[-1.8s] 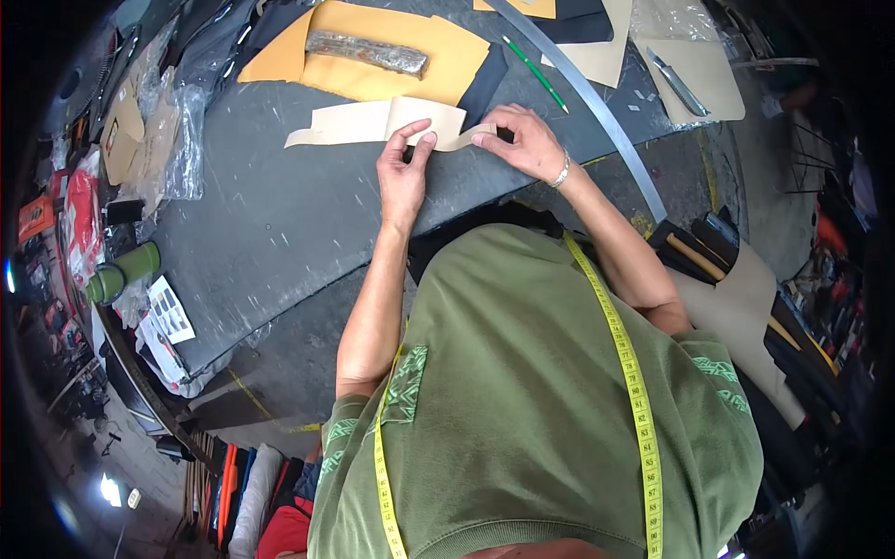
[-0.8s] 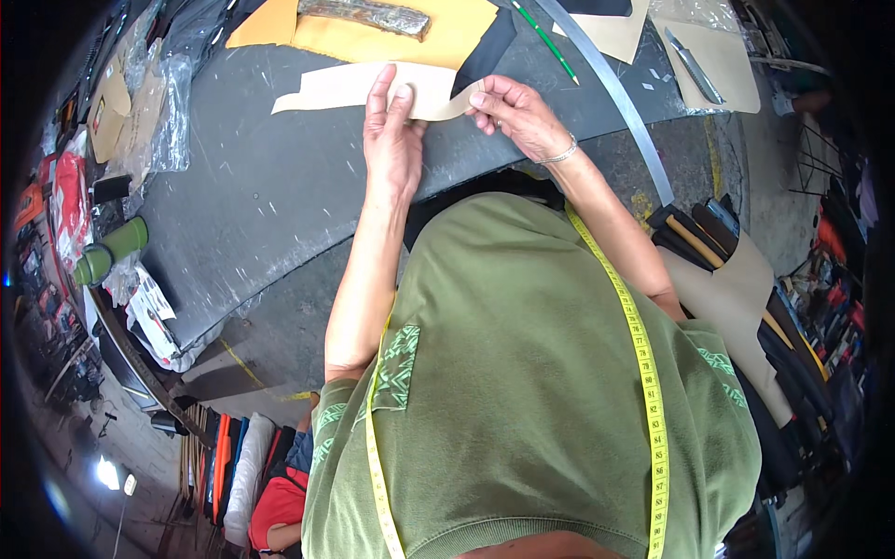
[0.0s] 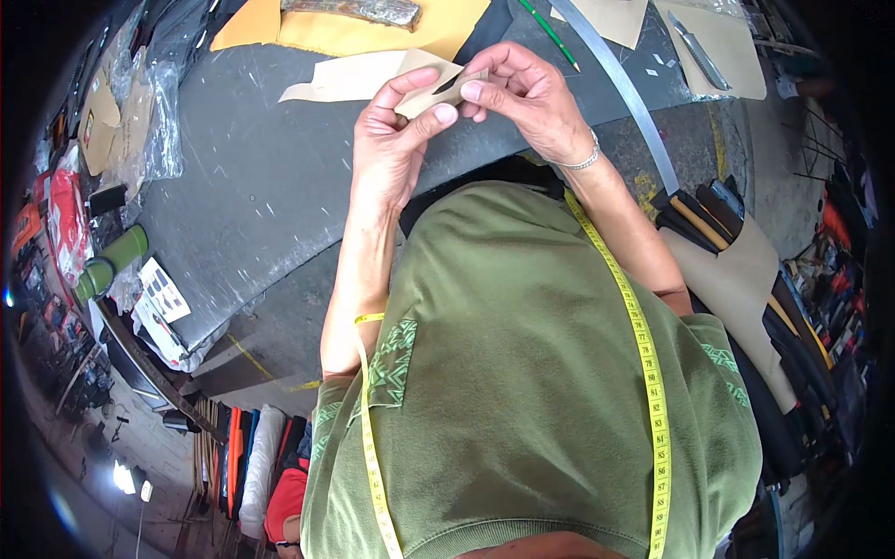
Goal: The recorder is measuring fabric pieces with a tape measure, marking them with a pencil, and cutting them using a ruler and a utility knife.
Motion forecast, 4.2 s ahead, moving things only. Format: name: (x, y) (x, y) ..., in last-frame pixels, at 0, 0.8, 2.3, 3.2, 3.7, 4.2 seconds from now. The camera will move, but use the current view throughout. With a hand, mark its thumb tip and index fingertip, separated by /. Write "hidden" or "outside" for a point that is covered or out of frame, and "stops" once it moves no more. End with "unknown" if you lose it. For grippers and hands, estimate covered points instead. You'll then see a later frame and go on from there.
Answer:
beige paper pattern strip: (392, 70) (384, 75) (386, 94) (451, 144) (451, 150) (462, 157)
left hand: (446, 107)/(436, 73) (440, 110)/(432, 74) (425, 126)/(407, 104) (422, 116)/(409, 83) (418, 86)/(411, 64) (419, 91)/(411, 79)
right hand: (474, 88)/(467, 75) (458, 85)/(448, 67) (456, 104)/(443, 75) (470, 75)/(461, 61) (462, 58)/(441, 49) (454, 93)/(437, 69)

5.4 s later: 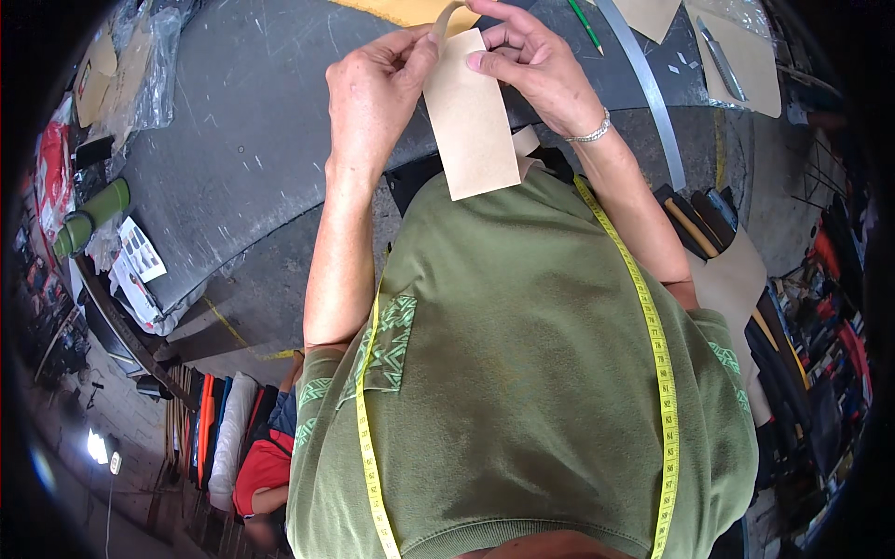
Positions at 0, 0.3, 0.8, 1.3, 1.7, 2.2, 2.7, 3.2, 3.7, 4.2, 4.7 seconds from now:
beige paper pattern strip: (470, 123) (473, 117) (491, 72) (465, 73) (444, 38) (496, 34) (361, 66) (350, 271) (402, 395) (421, 438) (510, 457)
left hand: (438, 39)/(429, 33) (440, 45)/(432, 31) (487, 108)/(474, 106) (396, 29)/(434, 10) (420, 37)/outside (433, 73)/(442, 34) (420, 141)/(413, 141) (422, 295)/(402, 278) (458, 397)/(446, 391) (485, 412)/(485, 408) (525, 443)/(522, 446)
right hand: (483, 61)/(474, 16) (476, 56)/(473, 20) (516, 20)/(517, 1) (496, 53)/(473, 41) (498, 74)/(450, 67) (510, 36)/(488, 6) (381, 61)/(354, 23) (319, 278)/(305, 272) (366, 409)/(366, 411) (407, 446)/(411, 449) (512, 462)/(516, 471)

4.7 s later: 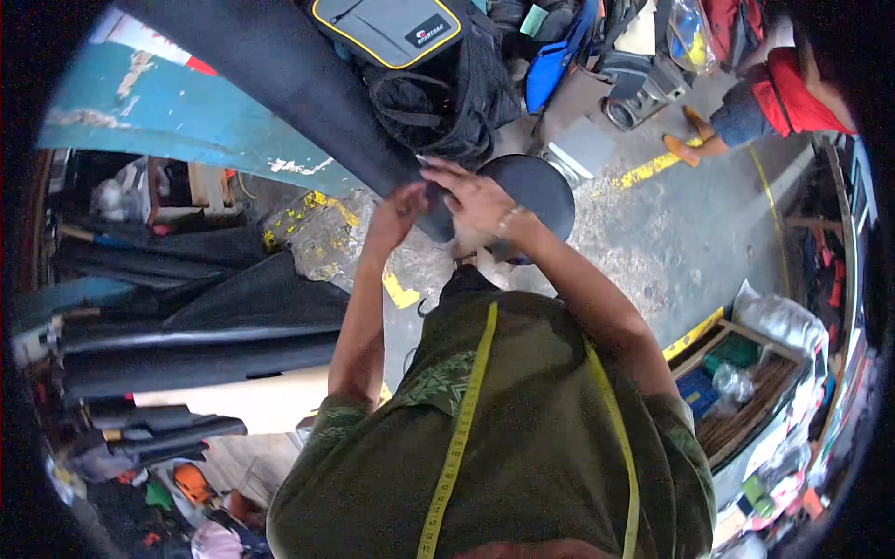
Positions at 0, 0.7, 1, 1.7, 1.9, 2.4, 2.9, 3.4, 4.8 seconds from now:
beige paper pattern strip: (471, 245) (600, 155) (559, 164) (465, 192) (478, 192) (508, 194) (495, 201) (489, 210) (524, 267)
black backpack: (447, 95) (482, 105) (478, 115) (460, 108) (457, 103) (457, 112) (450, 121) (446, 120) (455, 120)
left hand: (422, 209)/(423, 194) (435, 80)/(427, 76) (451, 88)/(458, 77) (419, 105)/(445, 92) (405, 94)/(423, 88) (404, 105)/(420, 92) (396, 108)/(411, 88) (396, 116)/(412, 95) (412, 121)/(415, 92)
right hand: (450, 198)/(427, 171) (532, 159)/(517, 147) (517, 163)/(508, 151) (485, 158)/(461, 126) (482, 148)/(461, 113) (499, 155)/(479, 137) (501, 159)/(472, 143) (494, 164)/(465, 141) (534, 246)/(551, 269)

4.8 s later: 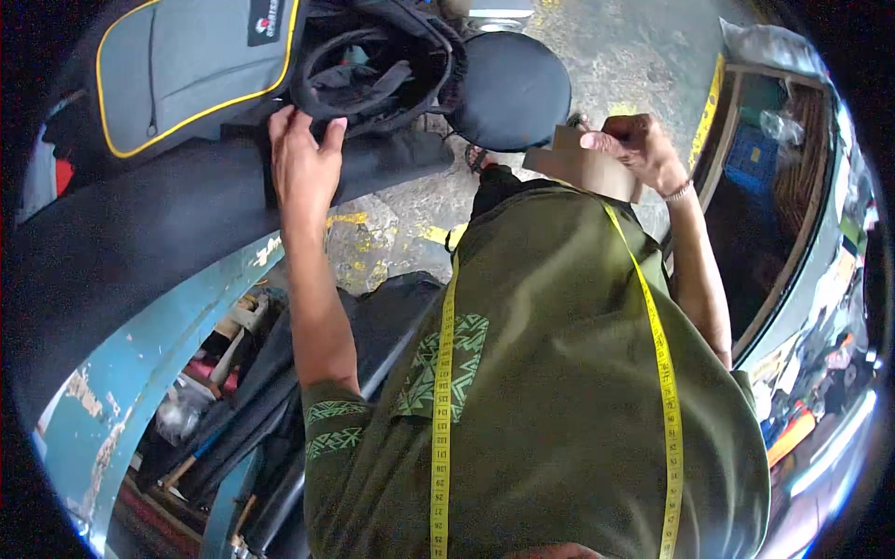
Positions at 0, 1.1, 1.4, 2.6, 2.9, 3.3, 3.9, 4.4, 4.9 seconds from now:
beige paper pattern strip: (587, 168) (749, 349) (751, 391) (737, 412) (739, 394) (724, 388) stops
yellow tape measure: (657, 335) (684, 428) (704, 419) (709, 448) (692, 438) (683, 415) (682, 411) (686, 419) (689, 422)
left hand: (339, 117)/(310, 90) (749, 350)/(752, 343) (754, 396)/(745, 391) (735, 419)/(729, 415) (737, 401)/(732, 396) (714, 406)/(711, 404) (719, 394)/(716, 396) stops
right hand: (584, 142)/(612, 150) (730, 371)/(726, 358) (718, 410)/(720, 386) (729, 416)/(733, 414) (713, 418)/(712, 413) (701, 424)/(696, 423) (703, 410)/(700, 409) (707, 407)/(705, 408) (709, 418)/(708, 415)

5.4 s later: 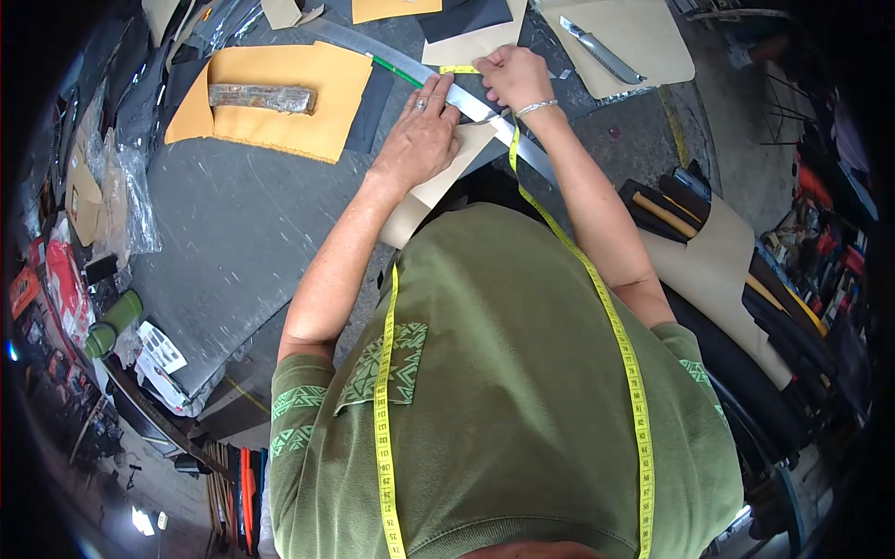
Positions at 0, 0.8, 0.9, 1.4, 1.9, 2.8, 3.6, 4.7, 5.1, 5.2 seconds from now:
beige paper pattern strip: (434, 187) (430, 188) (431, 188) (436, 192) (434, 193) (436, 192) (436, 192) (433, 195) (402, 158) (388, 151)
yellow tape measure: (576, 252) (568, 252) (568, 253) (572, 256) (573, 255) (576, 260) (580, 261) (579, 262) (560, 243) (559, 241)
left hand: (458, 134)/(454, 113) (461, 126)/(455, 104) (464, 126)/(458, 105) (463, 126)/(460, 106) (458, 124)/(457, 105) (459, 125)/(456, 108) (461, 125)/(456, 108) (462, 124)/(456, 106) (391, 102)/(392, 105) (365, 110)/(370, 108)
right hand: (481, 62)/(488, 74) (465, 65)/(477, 73) (465, 65)/(477, 72) (487, 71)/(492, 71) (487, 70)/(491, 70) (515, 84)/(514, 63) (517, 83)/(514, 62) (504, 81)/(503, 65) (506, 80)/(505, 72) (506, 81)/(506, 74)

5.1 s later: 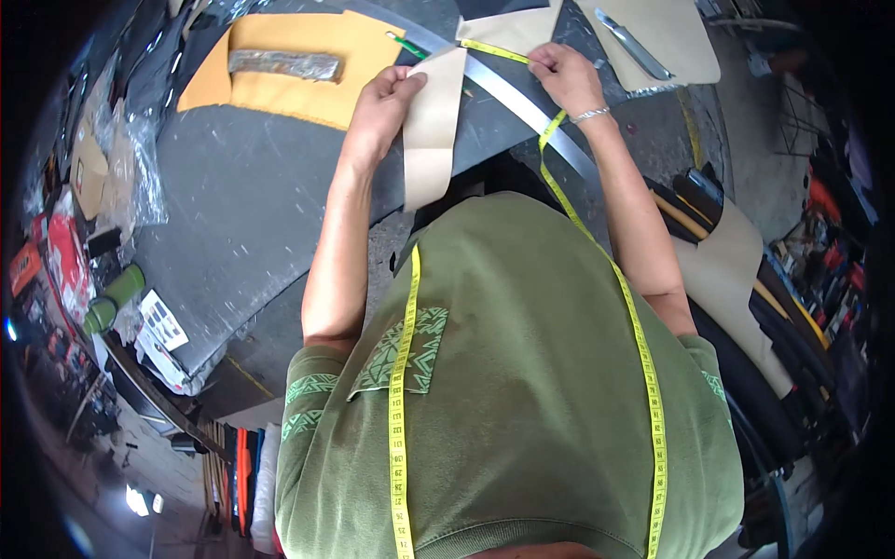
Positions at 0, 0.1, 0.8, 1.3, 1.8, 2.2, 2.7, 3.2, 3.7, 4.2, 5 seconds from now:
beige paper pattern strip: (431, 133) (416, 125) (371, 146) (320, 180) (323, 196) (353, 168) (405, 157) (341, 193) (277, 223) (267, 236) (257, 194)
yellow tape measure: (585, 231) (585, 228) (531, 235) (501, 240) (472, 239) (518, 212) (553, 203) (499, 222) (433, 240) (448, 242) (483, 236)
green pencil: (410, 48) (410, 48) (410, 48) (410, 48) (410, 48) (410, 48) (410, 48) (410, 48) (410, 48) (410, 48) (430, 61)
left hand: (423, 76)/(423, 79) (395, 82)/(400, 80) (339, 119)/(337, 118) (293, 171)/(283, 155) (298, 172)/(270, 162) (330, 147)/(291, 145) (375, 133)/(328, 125) (314, 174)/(264, 150) (253, 207)/(217, 180) (246, 214)/(214, 180) (211, 165)/(203, 161)
right hand: (539, 65)/(538, 57) (540, 65)/(539, 58) (364, 111)/(365, 106) (345, 140)/(372, 133) (327, 172)/(347, 152) (368, 134)/(387, 124) (421, 127)/(429, 119) (361, 152)/(378, 147) (301, 193)/(303, 173) (301, 191)/(298, 170) (460, 86)/(444, 74)

